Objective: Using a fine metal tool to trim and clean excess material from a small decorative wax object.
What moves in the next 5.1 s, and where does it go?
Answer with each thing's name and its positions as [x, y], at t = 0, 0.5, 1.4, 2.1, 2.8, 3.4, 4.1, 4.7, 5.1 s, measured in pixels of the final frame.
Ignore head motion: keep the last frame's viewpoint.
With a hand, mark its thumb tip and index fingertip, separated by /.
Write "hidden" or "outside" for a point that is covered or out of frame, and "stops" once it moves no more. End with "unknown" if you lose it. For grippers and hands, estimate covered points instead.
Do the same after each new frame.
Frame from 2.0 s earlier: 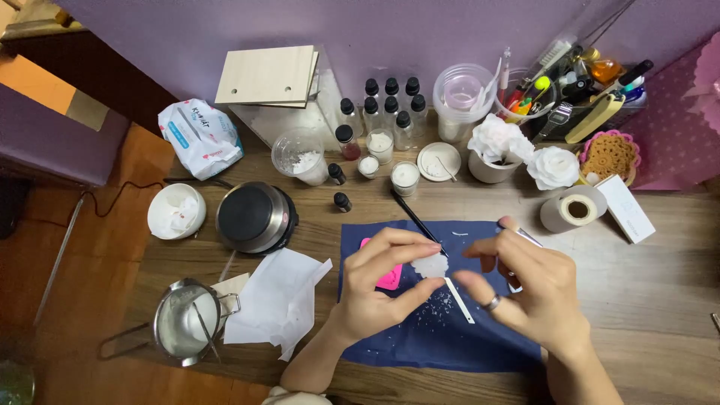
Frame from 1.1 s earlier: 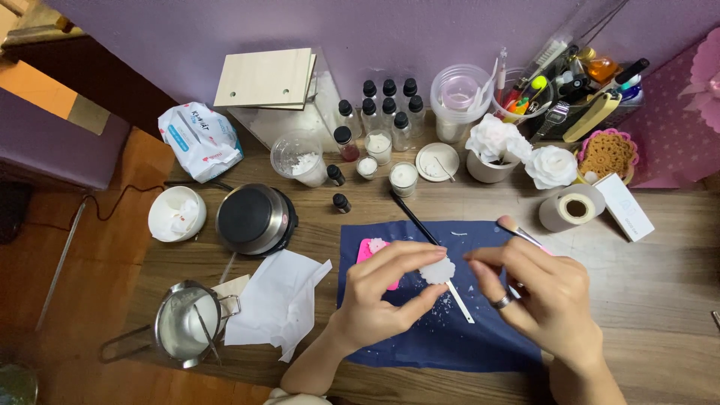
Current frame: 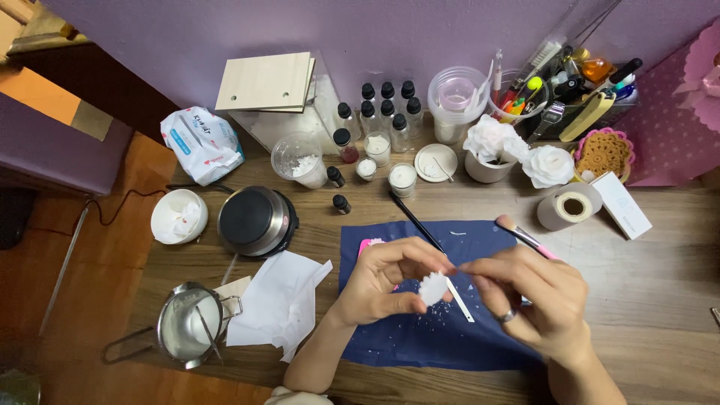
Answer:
white wax flower: [433, 289] [436, 271] [435, 237] [349, 206] [402, 253] [418, 271] [418, 274] [398, 267] [413, 268]
thin metal carving tool: hidden hidden [517, 260] [446, 241] [478, 273] [465, 275] hidden hidden hidden
left hand: [427, 309]/[442, 273] [432, 282]/[445, 255] [417, 227]/[444, 224] [327, 200]/[358, 191] [391, 269]/[405, 237] [417, 296]/[419, 255] [417, 298]/[426, 257] [382, 283]/[412, 250] [407, 293]/[416, 248]
right hand: [480, 271]/[467, 269] [449, 278]/[459, 264] [648, 218]/[606, 257] [462, 226]/[448, 230] [454, 265]/[447, 256] [451, 275]/[455, 258] [464, 271]/[430, 274] [474, 286]/[449, 268] [473, 287]/[453, 269]

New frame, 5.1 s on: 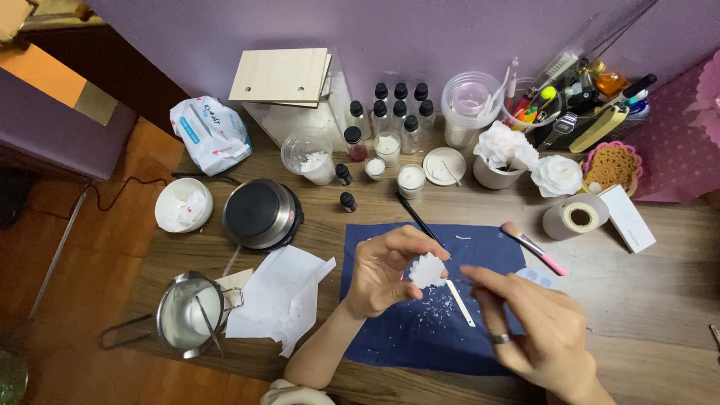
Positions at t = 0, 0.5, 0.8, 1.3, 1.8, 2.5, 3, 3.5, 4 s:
white wax flower: [426, 270] [435, 276] [426, 260] [431, 255] [414, 221] [414, 230] [418, 232] [420, 232] hidden
thin metal carving tool: hidden [478, 283] [526, 300] [550, 304] [550, 229] [509, 308] [506, 312] stops
left hand: [419, 295]/[429, 250] [448, 298]/[435, 259] [441, 265]/[431, 245] [446, 270]/[433, 240] [431, 232]/[418, 208] [428, 232]/[415, 216] [427, 232]/[419, 220] [424, 226]/[425, 219] [422, 223]/[427, 222]
right hand: [485, 292]/[466, 273] [492, 285]/[484, 287] [491, 272]/[485, 268] [572, 284]/[519, 263] [590, 232]/[577, 230] [476, 290]/[491, 285] [472, 287]/[484, 285] [464, 281]/[474, 283] [472, 289]/[469, 284]

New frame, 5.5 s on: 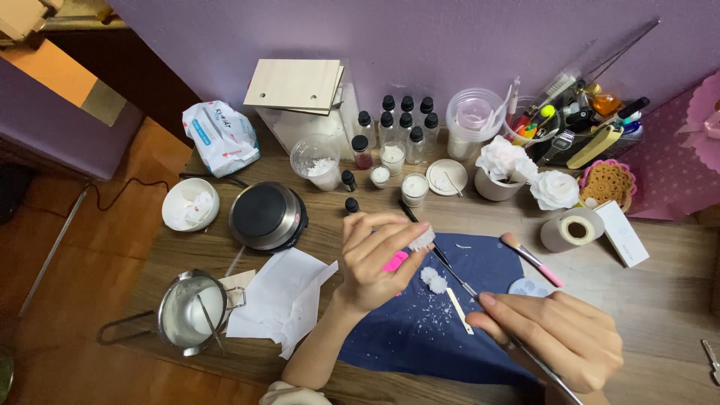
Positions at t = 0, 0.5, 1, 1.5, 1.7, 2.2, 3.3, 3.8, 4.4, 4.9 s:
white wax flower: [422, 239] [431, 247] [435, 250] [433, 250] [433, 248] [420, 238] [433, 245] [387, 250] [381, 250] [381, 253]
thin metal carving tool: [509, 333] [509, 334] [512, 336] [509, 335] [510, 335] [512, 326] [511, 318] [577, 321] [585, 310] [600, 303]
left hand: [430, 240]/[426, 226] [434, 243]/[436, 235] [437, 246]/[439, 237] [437, 245]/[439, 238] [437, 243]/[438, 236] [426, 237]/[424, 225] [433, 240]/[437, 229] [391, 254]/[388, 236] [383, 258]/[379, 241] [395, 263]/[388, 232]
right hand: [469, 315]/[483, 301] [471, 314]/[484, 302] [471, 310]/[483, 298] [468, 307]/[483, 301] [472, 308]/[480, 300] [486, 307]/[480, 307] [467, 299]/[480, 283] [521, 297]/[531, 290] [540, 293]/[546, 282] [556, 298]/[545, 268]

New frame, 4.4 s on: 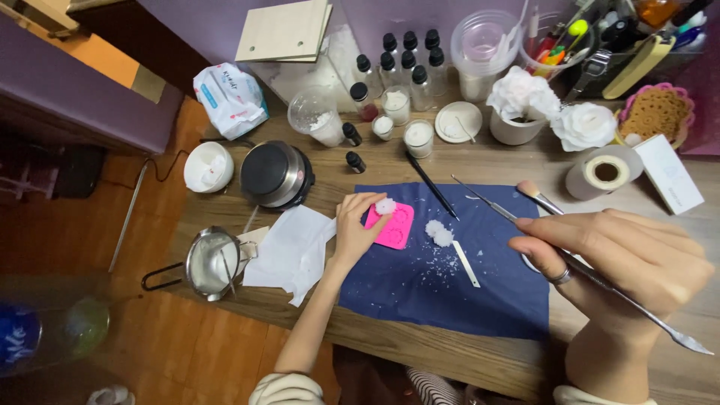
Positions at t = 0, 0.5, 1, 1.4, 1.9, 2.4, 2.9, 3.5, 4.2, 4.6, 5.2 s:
thin metal carving tool: [565, 256] [581, 249] [563, 214] [532, 203] [480, 182] [528, 185] [542, 194] [536, 200] [538, 202] [555, 199] [568, 200]
white wax flower: [443, 237] [443, 237] [439, 241] [440, 213] [384, 167] [360, 188] [389, 233] [392, 247] [389, 250] [390, 243] [387, 236]
left hand: [390, 214]/[386, 197] [401, 218]/[393, 187] [447, 245]/[439, 241] [445, 219]/[449, 202] [388, 167]/[411, 155] [391, 186]/[396, 189] [423, 239]/[433, 253] [428, 255]/[440, 261] [429, 260]/[441, 263] [434, 254]/[437, 253] [436, 243]/[437, 243]
right hand: [513, 239]/[526, 228] [529, 243]/[525, 211] [538, 190]/[522, 193] [554, 205]/[543, 221] [476, 197]/[474, 173] [551, 160]/[538, 180] [594, 166]/[567, 180] [592, 161]/[564, 177] [590, 162]/[562, 181] [601, 177]/[575, 189] [615, 184]/[583, 196]

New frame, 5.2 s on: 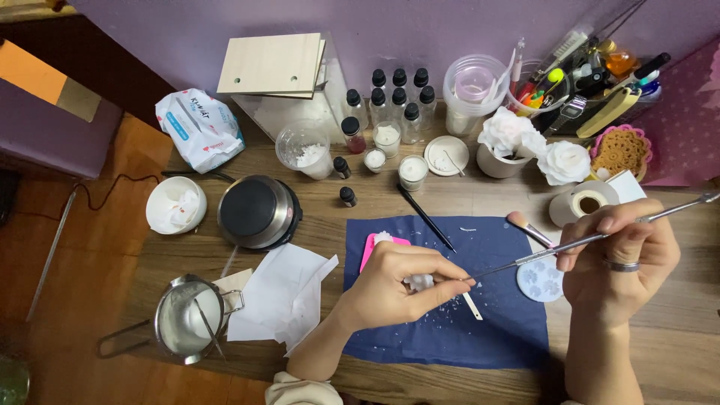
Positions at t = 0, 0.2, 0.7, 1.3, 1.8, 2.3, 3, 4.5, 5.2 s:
thin metal carving tool: [592, 237] [593, 238] [591, 264] [595, 278] [589, 291] [588, 308] [592, 313] hidden [351, 224]
white wax flower: [420, 282] [421, 288] [415, 290] [416, 294] [414, 293] [414, 296] [416, 293] hidden [455, 259]
left hand: [470, 286]/[468, 285] [470, 299]/[474, 282] [452, 288]/[469, 285] [451, 293]/[471, 293] [450, 293]/[468, 298] [449, 296]/[464, 303] [459, 303]/[463, 296] [497, 339]/[496, 335] [478, 274]/[472, 265]
right hand: [642, 226]/[603, 233] [649, 223]/[611, 232] [658, 266]/[623, 259] [666, 278]/[621, 273] [674, 300]/[618, 290] [673, 330]/[609, 318] [673, 340]/[625, 322] [462, 230]/[458, 231] [376, 245]/[353, 220]

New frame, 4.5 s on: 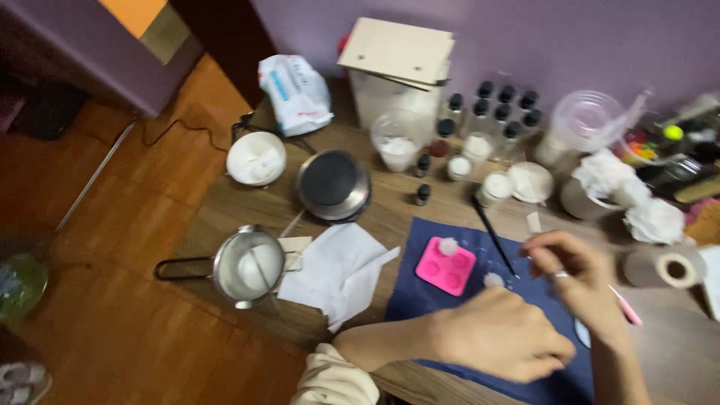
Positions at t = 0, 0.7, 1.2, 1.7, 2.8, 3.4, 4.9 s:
thin metal carving tool: hidden [404, 223] [396, 227] [391, 225] [391, 226] [393, 256] [396, 266]
white wax flower: hidden [529, 276] [523, 250] [526, 255] [530, 275] [537, 288] [537, 289]
left hand: [558, 365]/[552, 362] [557, 295]/[544, 287] [530, 274]/[550, 251] [532, 273]/[554, 245] [542, 301]/[545, 271] [547, 312]/[550, 283] [545, 312]/[547, 283]
right hand: [532, 252]/[526, 252] [424, 249]/[407, 220] [412, 262]/[399, 226] [411, 261]/[394, 221] [413, 254]/[394, 223] [409, 260]/[419, 269] [412, 276]/[414, 270]

